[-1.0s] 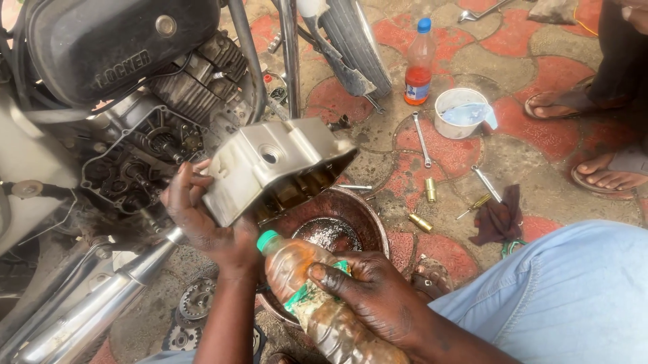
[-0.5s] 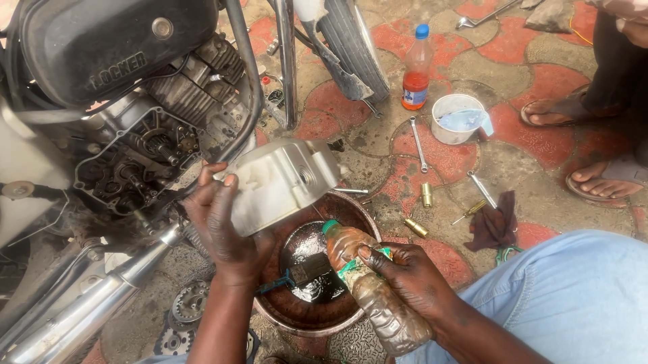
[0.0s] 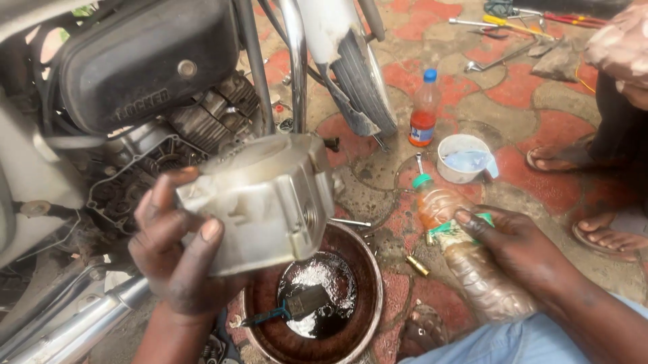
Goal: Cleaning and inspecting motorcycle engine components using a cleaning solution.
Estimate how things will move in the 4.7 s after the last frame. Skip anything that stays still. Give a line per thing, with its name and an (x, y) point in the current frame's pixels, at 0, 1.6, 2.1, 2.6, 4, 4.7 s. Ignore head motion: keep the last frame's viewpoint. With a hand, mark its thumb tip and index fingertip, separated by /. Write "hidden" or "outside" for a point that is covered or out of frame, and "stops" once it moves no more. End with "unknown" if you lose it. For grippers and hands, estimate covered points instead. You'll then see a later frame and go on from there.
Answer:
silver engine clutch cover: (261, 205) (379, 157) (369, 170) (355, 179) stops
clear plastic bottle with green cap: (466, 248) hidden hidden (415, 196) (389, 155) (410, 137)
round reddish-brown metal basin: (312, 293) (312, 293) (312, 293) (312, 293) (290, 303) (215, 223)
left hand: (280, 234)/(217, 223) (336, 160)/(334, 156) (335, 167)/(332, 160) (315, 189)/(311, 179) (271, 298)/(285, 301) (233, 251)/(244, 245)

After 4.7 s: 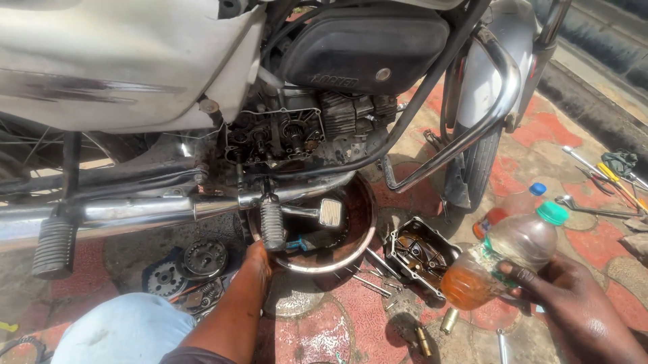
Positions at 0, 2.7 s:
clear plastic bottle with green cap: (501, 258) (340, 186)
right hand: (506, 267)/(511, 272) (490, 359)/(500, 347)

